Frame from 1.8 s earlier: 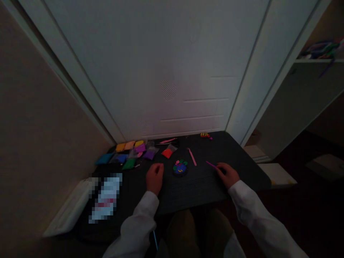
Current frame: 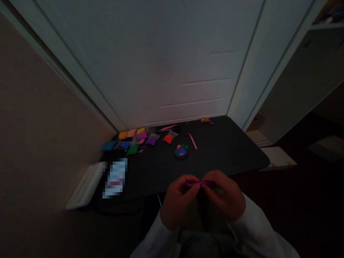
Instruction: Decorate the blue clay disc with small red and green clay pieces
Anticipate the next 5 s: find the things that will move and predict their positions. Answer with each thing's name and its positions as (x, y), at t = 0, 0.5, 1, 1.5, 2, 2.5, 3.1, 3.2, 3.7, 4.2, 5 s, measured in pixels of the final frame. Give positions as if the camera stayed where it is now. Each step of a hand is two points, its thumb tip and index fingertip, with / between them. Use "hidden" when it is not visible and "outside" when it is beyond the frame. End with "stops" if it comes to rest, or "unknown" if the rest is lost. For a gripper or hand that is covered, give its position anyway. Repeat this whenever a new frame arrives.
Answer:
purple clay strip: (197, 183) (197, 185) (190, 187) (190, 188) (178, 179) (159, 155) (160, 155) (160, 155) (160, 155) hidden hidden
small purple clay piece: hidden hidden hidden hidden (203, 186) (209, 170) (218, 157) (216, 157) (217, 162) (225, 168) hidden
left hand: (200, 186)/(200, 183) (197, 186)/(196, 189) (195, 186)/(195, 187) (197, 188)/(197, 187) (183, 178)/(183, 176) (164, 155)/(163, 155) (164, 154)/(162, 154) (164, 154)/(162, 154) (163, 153)/(161, 153) (164, 153)/(161, 153) (163, 155)/(161, 149)
right hand: (205, 187)/(202, 183) (213, 181)/(212, 178) (206, 189)/(201, 179) (203, 190)/(198, 185) (207, 188)/(206, 186) (213, 170)/(213, 173) (219, 159)/(222, 165) (219, 159)/(220, 162) (221, 165)/(221, 162) (228, 164)/(224, 171) (219, 124)/(220, 126)

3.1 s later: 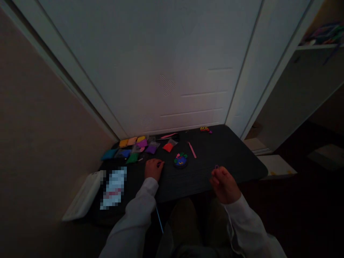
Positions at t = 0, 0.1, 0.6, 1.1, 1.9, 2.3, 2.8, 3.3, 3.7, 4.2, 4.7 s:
purple clay strip: (160, 164) (160, 164) (160, 164) hidden hidden (162, 141) stops
small purple clay piece: (216, 168) (214, 167) (215, 173) (222, 179) hidden hidden hidden (215, 69) (210, 76) (205, 75) (205, 75)
left hand: (163, 163)/(162, 162) (163, 163)/(162, 162) (163, 162)/(161, 162) (163, 162)/(161, 162) (163, 164)/(160, 158) (152, 125)/(149, 123) (127, 89)/(126, 93) (180, 70)/(181, 71) (187, 73)/(193, 72) (189, 77)/(196, 74) (184, 75)/(200, 77)
right hand: (217, 170)/(220, 176) (217, 170)/(218, 173) (218, 177)/(219, 173) (225, 176)/(222, 183) (217, 135)/(218, 136) (226, 90)/(227, 98) (218, 83)/(213, 79) (218, 69)/(213, 69) (213, 78)/(208, 76) (209, 77)/(204, 73) (206, 83)/(210, 75)

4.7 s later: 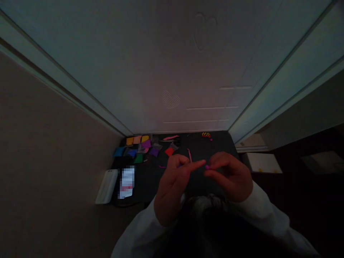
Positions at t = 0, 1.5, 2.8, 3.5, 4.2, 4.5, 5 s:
left hand: (187, 170)/(202, 162) (204, 165)/(208, 166) (207, 168)/(211, 167) (208, 169)/(212, 172) unknown
right hand: (206, 175)/(211, 171) (206, 173)/(229, 131) (205, 175)/(231, 129) (203, 177)/(221, 129) (202, 183)/(216, 131) (206, 174)/(222, 132) (209, 169)/(213, 149)

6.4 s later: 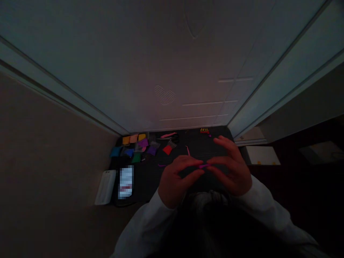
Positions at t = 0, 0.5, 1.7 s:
right hand: (211, 168)/(209, 162) (212, 169)/(208, 160) (208, 170)/(202, 165)

